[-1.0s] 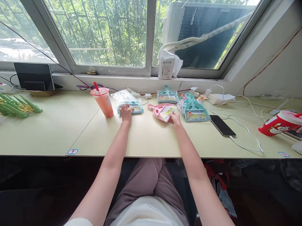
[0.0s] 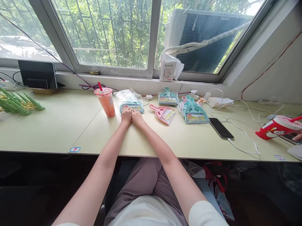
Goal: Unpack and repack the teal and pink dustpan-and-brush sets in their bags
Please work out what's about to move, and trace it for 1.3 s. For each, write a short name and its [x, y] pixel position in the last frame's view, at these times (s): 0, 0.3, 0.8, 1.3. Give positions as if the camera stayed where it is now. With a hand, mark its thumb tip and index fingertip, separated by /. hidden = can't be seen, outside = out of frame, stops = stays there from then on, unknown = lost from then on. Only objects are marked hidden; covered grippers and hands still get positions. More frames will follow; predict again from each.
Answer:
left hand: [131, 112]/[133, 111] [129, 113]/[132, 110] [125, 108]/[123, 104] [124, 109]/[122, 106]

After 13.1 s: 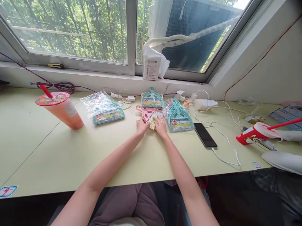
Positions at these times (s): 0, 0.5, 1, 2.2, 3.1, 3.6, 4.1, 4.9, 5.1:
pink dustpan-and-brush set: [151, 116] [146, 116] [148, 116] [147, 117] [146, 119] [147, 118] [147, 119] [145, 119] [142, 123]
clear plastic bag: [96, 102] [96, 102] [96, 102] [96, 102] [96, 102] [96, 102] [104, 97] [121, 114] [118, 108]
left hand: [151, 124]/[146, 118] [144, 123]/[138, 115] [147, 124]/[141, 115] [147, 124]/[141, 114] [147, 125]/[143, 115] [119, 102]/[115, 99] [115, 106]/[117, 105] [122, 117]/[125, 114] [118, 115]/[120, 110]
right hand: [156, 122]/[153, 117] [152, 120]/[157, 112] [152, 119]/[157, 115] [152, 121]/[154, 117] [151, 122]/[154, 118] [152, 121]/[155, 117] [152, 121]/[155, 118] [152, 122]/[153, 116] [149, 124]/[151, 119]

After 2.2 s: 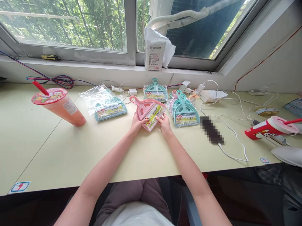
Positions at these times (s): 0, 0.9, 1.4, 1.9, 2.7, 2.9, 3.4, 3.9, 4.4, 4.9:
pink dustpan-and-brush set: [150, 112] [150, 114] [150, 113] [151, 114] [149, 115] [146, 118] [143, 120] [144, 116] [149, 112] [145, 115]
clear plastic bag: [97, 97] [97, 97] [95, 98] [104, 91] [123, 109] [119, 103] [126, 101] [130, 99] [142, 105] [140, 110]
left hand: [150, 119]/[144, 109] [151, 121]/[146, 110] [120, 97]/[116, 94] [116, 101]/[119, 100] [124, 113]/[127, 110] [120, 110]/[122, 106] [128, 112]/[131, 107] [118, 107]/[116, 103] [143, 117]/[147, 113] [136, 114]/[137, 107]
right hand: [155, 116]/[158, 112] [154, 118]/[157, 113] [155, 116]/[159, 112] [156, 116]/[158, 112] [156, 118]/[157, 112] [153, 120]/[155, 114] [148, 121]/[151, 115] [150, 119]/[153, 114] [153, 119]/[157, 114] [150, 119]/[154, 114]

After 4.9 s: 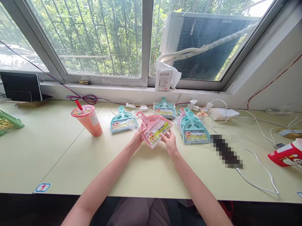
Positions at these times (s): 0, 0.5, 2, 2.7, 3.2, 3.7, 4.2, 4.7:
pink dustpan-and-brush set: [155, 129] [157, 127] [162, 131] [158, 130] [161, 131] [159, 130] [156, 128] [153, 128]
clear plastic bag: [151, 124] [156, 125] [163, 130] [159, 129] [162, 131] [160, 131] [156, 129] [153, 131]
left hand: [147, 127]/[148, 122] [154, 134]/[156, 129] [156, 137]/[159, 134] [153, 133]/[154, 128] [153, 135]/[156, 131] [151, 133]/[153, 130] [149, 131]/[151, 127] [147, 131]/[148, 127]
right hand: [160, 133]/[163, 129] [162, 132]/[165, 127] [170, 131]/[169, 128] [171, 128]/[170, 130] [174, 133]/[171, 133] [177, 127]/[175, 128] [169, 130]/[170, 127] [170, 129]/[171, 126]

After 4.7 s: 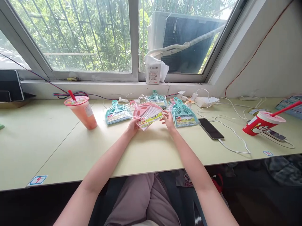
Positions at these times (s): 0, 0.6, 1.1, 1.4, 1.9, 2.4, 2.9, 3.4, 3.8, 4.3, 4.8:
pink dustpan-and-brush set: [147, 115] [150, 115] [149, 115] [144, 113] [150, 115] [149, 116] [149, 115] [151, 114] [152, 116] [153, 115] [151, 116]
clear plastic bag: [147, 115] [150, 115] [149, 115] [144, 113] [150, 115] [149, 116] [149, 116] [151, 115] [152, 117] [153, 116] [151, 117]
left hand: [141, 118]/[142, 115] [143, 118]/[144, 115] [142, 118]/[143, 115] [139, 117]/[139, 115] [145, 119]/[147, 117] [145, 119]/[145, 116] [147, 118]/[146, 113] [151, 121]/[150, 117] [151, 121]/[151, 117] [153, 124]/[156, 124] [143, 115]/[145, 114]
right hand: [162, 113]/[163, 112] [164, 111]/[163, 113] [165, 112]/[165, 114] [159, 112]/[155, 118] [156, 117]/[156, 118] [155, 118]/[155, 125] [156, 117]/[155, 122] [157, 116]/[157, 117] [158, 115]/[160, 114] [160, 115]/[161, 113] [157, 117]/[158, 115]

